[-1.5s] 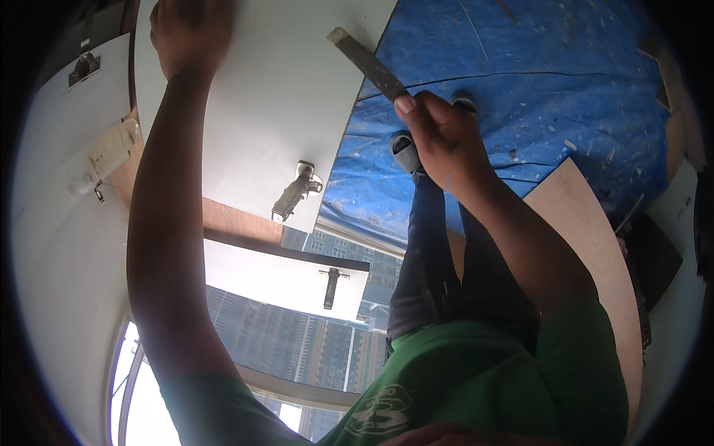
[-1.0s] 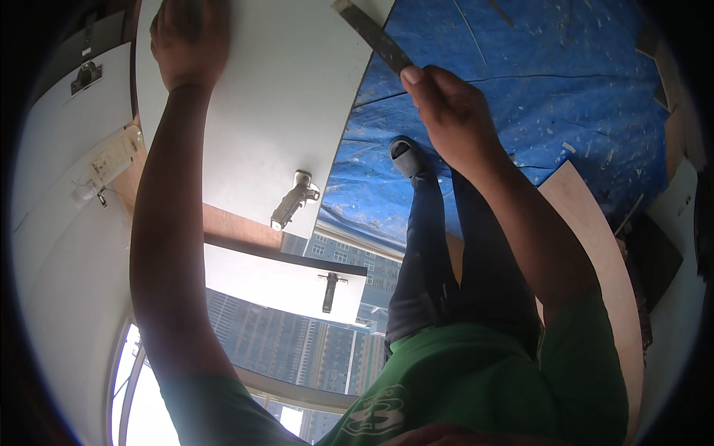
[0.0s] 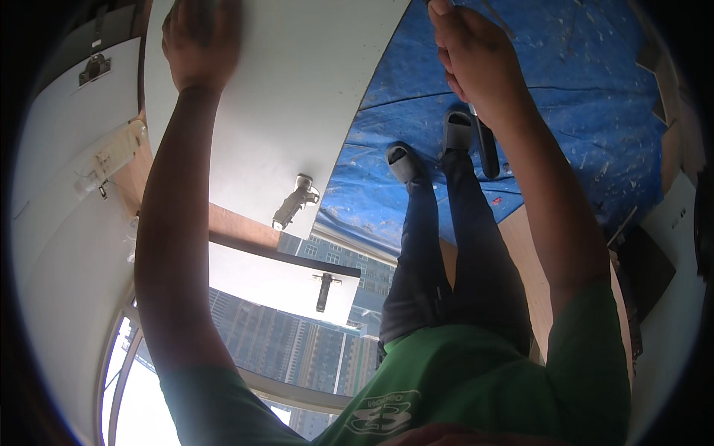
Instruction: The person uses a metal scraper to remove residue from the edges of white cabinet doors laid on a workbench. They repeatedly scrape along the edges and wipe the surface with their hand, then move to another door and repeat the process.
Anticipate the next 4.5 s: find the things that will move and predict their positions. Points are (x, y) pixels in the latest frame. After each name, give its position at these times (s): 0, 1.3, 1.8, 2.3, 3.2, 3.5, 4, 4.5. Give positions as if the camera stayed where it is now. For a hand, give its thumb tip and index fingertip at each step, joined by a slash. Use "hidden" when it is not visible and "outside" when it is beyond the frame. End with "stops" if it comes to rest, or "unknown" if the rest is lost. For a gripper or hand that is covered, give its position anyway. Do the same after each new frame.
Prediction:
flat metal file (scraper) with black handle: (460, 47) (389, 139) (377, 141) (384, 182) (392, 128) (384, 155) (412, 88) (393, 133)
right hand: (426, 25)/(430, 62) (375, 135)/(385, 154) (362, 142)/(372, 162) (373, 170)/(382, 184) (376, 130)/(377, 151) (378, 138)/(383, 156) (387, 81)/(392, 109) (379, 119)/(390, 144)

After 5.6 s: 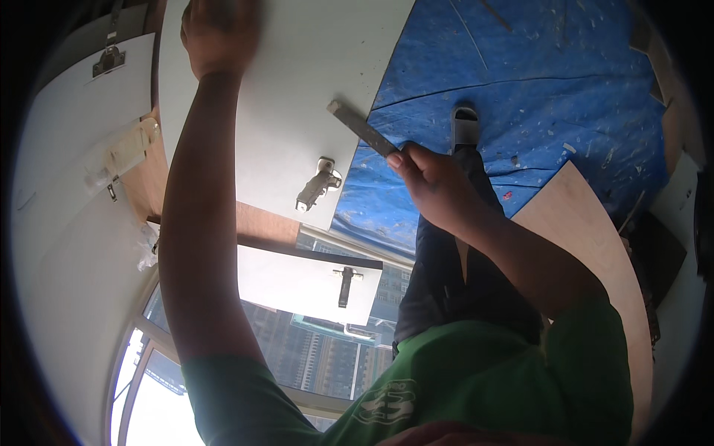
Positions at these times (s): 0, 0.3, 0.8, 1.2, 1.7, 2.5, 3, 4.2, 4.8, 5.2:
flat metal file (scraper) with black handle: (402, 162) (403, 121) (547, 179) (552, 195) (559, 209) (585, 255) (603, 243) (630, 184) (682, 214) (672, 167)
left hand: outside outside (366, 70)/(349, 1) unknown
right hand: (394, 129)/(409, 147) (395, 123)/(411, 140) (544, 161)/(539, 182) (553, 180)/(547, 197) (558, 188)/(553, 201) (577, 262)/(578, 260) (592, 249)/(593, 247) (624, 217)/(622, 208) (675, 233)/(672, 221) (677, 204)/(674, 196)

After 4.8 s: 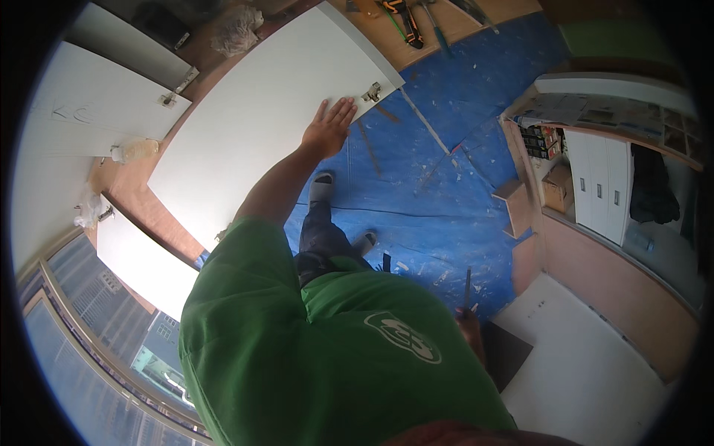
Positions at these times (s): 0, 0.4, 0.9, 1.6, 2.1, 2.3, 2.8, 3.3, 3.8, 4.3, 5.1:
flat metal file (scraper) with black handle: (466, 306) (464, 278) (465, 243) (462, 191) (485, 239) (479, 233) (482, 214) (477, 204) (471, 193) (464, 182) (476, 183)
left hand: (348, 132)/(353, 108) (362, 132)/(368, 108) (301, 264)/(286, 245) (354, 329)/(346, 322) (382, 344)/(382, 331) (421, 401)/(427, 378) (364, 341)/(364, 339) (404, 318)/(400, 318) (407, 321)/(405, 321) (397, 318)/(395, 318) (398, 315)/(395, 316)
right hand: (457, 317)/(457, 310) (466, 301)/(465, 296) (492, 229)/(490, 228) (466, 204)/(464, 198) (483, 249)/(485, 246) (479, 241)/(477, 238) (477, 222)/(475, 222) (474, 195)/(471, 194) (469, 196)/(463, 194) (475, 196)/(469, 192) (484, 195)/(478, 191)

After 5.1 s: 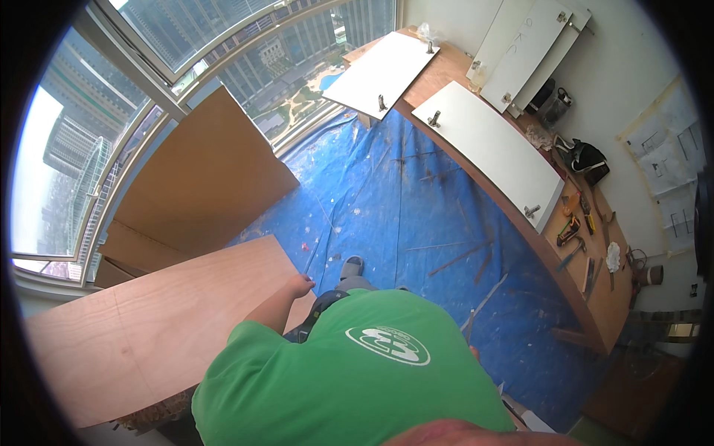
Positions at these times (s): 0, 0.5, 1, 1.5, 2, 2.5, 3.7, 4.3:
flat metal file (scraper) with black handle: (469, 337) (469, 339) (463, 344) (460, 342) (457, 341) stops
left hand: (315, 284)/(309, 284) (314, 284)/(309, 283) (315, 274)/(310, 273) (312, 276)/(306, 276) (309, 273)/(303, 274) (309, 274)/(304, 275) (312, 272)/(305, 272) (305, 269)/(301, 271)
right hand: (460, 349)/(460, 343) (461, 347)/(460, 343) (455, 352)/(454, 347) (452, 349)/(450, 346) (449, 345)/(448, 343) (447, 349)/(445, 346) (447, 347)/(445, 345) (446, 342)/(445, 342)

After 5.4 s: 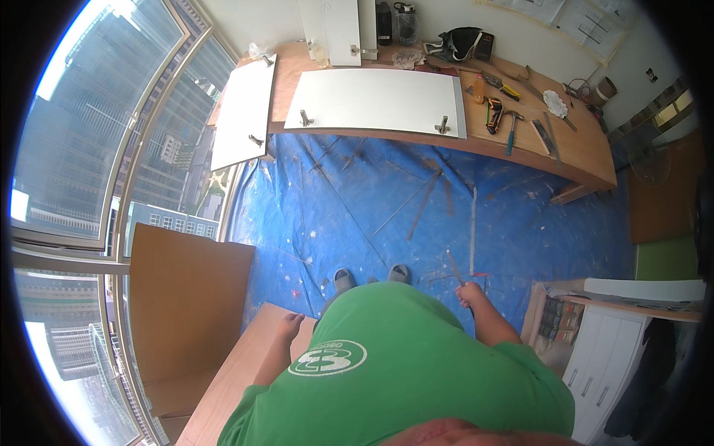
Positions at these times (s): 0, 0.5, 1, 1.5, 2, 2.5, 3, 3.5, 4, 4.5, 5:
flat metal file (scraper) with black handle: (462, 284) (463, 281) (464, 284) (466, 278) (459, 274) (432, 252) (412, 254) (397, 212) (356, 284) (318, 291) (319, 286)
left hand: (301, 315)/(299, 318) (304, 317)/(301, 320) (312, 303)/(308, 308) (315, 285)/(316, 301) (296, 317)/(282, 312) (264, 300)/(262, 300) (258, 216)/(261, 219) (267, 163)/(270, 166) (297, 141)/(293, 143) (303, 147)/(297, 154) (305, 146)/(299, 154)
right hand: (458, 293)/(455, 290) (459, 292)/(457, 289) (462, 293)/(459, 291) (462, 288)/(464, 289) (461, 285)/(457, 281) (429, 264)/(428, 261) (407, 264)/(407, 262) (390, 218)/(390, 216) (345, 287)/(348, 284) (305, 290)/(311, 290) (307, 287)/(310, 286)

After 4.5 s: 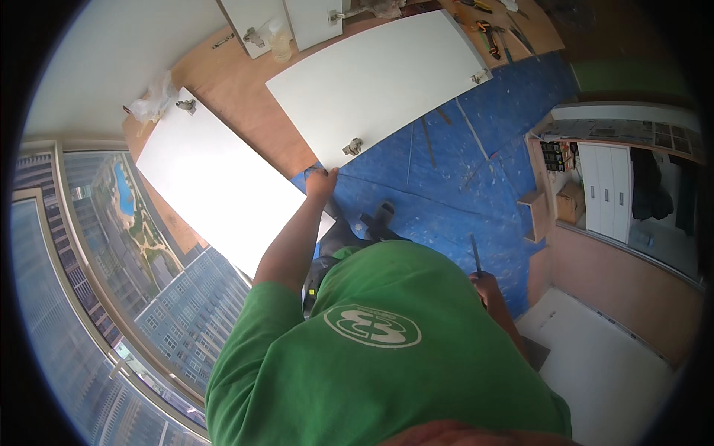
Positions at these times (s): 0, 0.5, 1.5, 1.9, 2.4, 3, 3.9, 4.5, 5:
flat metal file (scraper) with black handle: (480, 273) (480, 271) (470, 280) (466, 287) (445, 255) (411, 152) (394, 175) (389, 176) (384, 176)
left hand: (335, 168)/(329, 180) (339, 167)/(334, 179) (344, 161)/(333, 169) (345, 162)/(338, 172) (338, 119)/(338, 103) (345, 92)/(331, 73) unknown
right hand: (473, 282)/(470, 276) (473, 279)/(471, 276) (464, 286)/(463, 282) (459, 290)/(458, 287) (443, 248)/(440, 250) (402, 137)/(402, 145) (410, 155)/(385, 158) (404, 160)/(380, 166) (396, 159)/(382, 169)

